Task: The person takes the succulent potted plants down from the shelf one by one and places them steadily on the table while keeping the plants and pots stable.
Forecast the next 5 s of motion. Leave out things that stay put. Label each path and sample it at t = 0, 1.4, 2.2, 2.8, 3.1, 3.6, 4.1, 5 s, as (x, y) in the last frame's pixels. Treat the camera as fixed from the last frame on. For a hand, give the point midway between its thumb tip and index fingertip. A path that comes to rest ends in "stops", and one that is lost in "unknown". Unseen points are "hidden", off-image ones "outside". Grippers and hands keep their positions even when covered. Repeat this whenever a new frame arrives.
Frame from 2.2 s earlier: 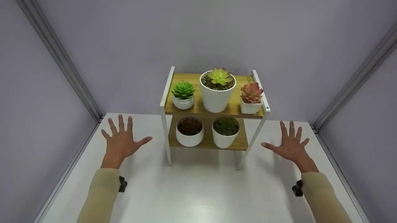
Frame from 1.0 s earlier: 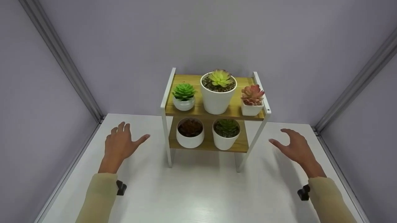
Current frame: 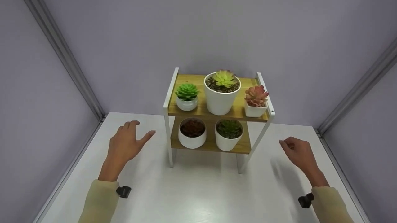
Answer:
left hand: (147, 126) (153, 124) (165, 116) (177, 107) (183, 104) (188, 100) (188, 98) (187, 97)
right hand: (279, 142) (268, 142) (264, 140) (259, 138) (258, 136) (258, 135) (259, 133) (259, 132)

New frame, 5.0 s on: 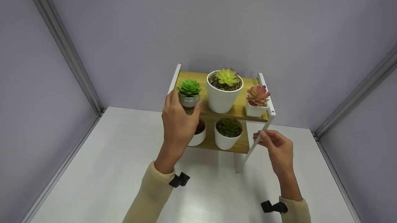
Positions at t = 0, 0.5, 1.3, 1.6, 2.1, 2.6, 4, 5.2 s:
bright green succulent in small round white pot: (189, 94) (189, 93) (191, 93) (192, 93) (192, 92) (193, 92) (189, 114) (178, 130)
left hand: (189, 94) (190, 93) (191, 92) (193, 93) (193, 92) (194, 93) (195, 115) (182, 131)

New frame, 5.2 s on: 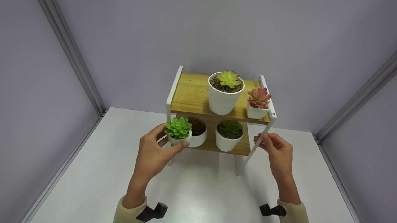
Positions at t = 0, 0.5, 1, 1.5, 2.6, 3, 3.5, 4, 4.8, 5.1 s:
bright green succulent in small round white pot: (179, 131) (172, 134) (166, 138) (162, 140) (151, 137) (151, 135) (152, 134) (152, 135) (151, 136) (151, 138)
left hand: (183, 132) (176, 134) (171, 137) (167, 140) (156, 137) (156, 135) (156, 134) (155, 134) (155, 136) (154, 138)

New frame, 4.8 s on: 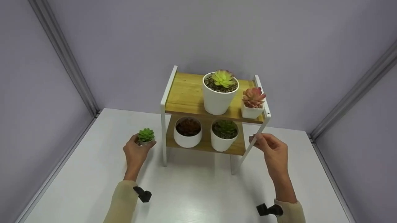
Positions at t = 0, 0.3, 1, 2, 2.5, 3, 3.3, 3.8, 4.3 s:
left hand: (150, 136) (149, 138) (151, 141) (152, 141) (152, 142) (151, 143) (148, 145) (145, 145) (144, 144)

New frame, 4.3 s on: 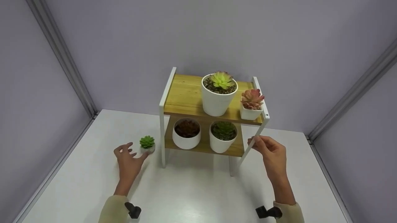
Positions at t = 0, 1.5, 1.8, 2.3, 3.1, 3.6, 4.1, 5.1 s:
left hand: (143, 146) (147, 145) (150, 142) (160, 139) (185, 133) (198, 125) (207, 112) (212, 94)

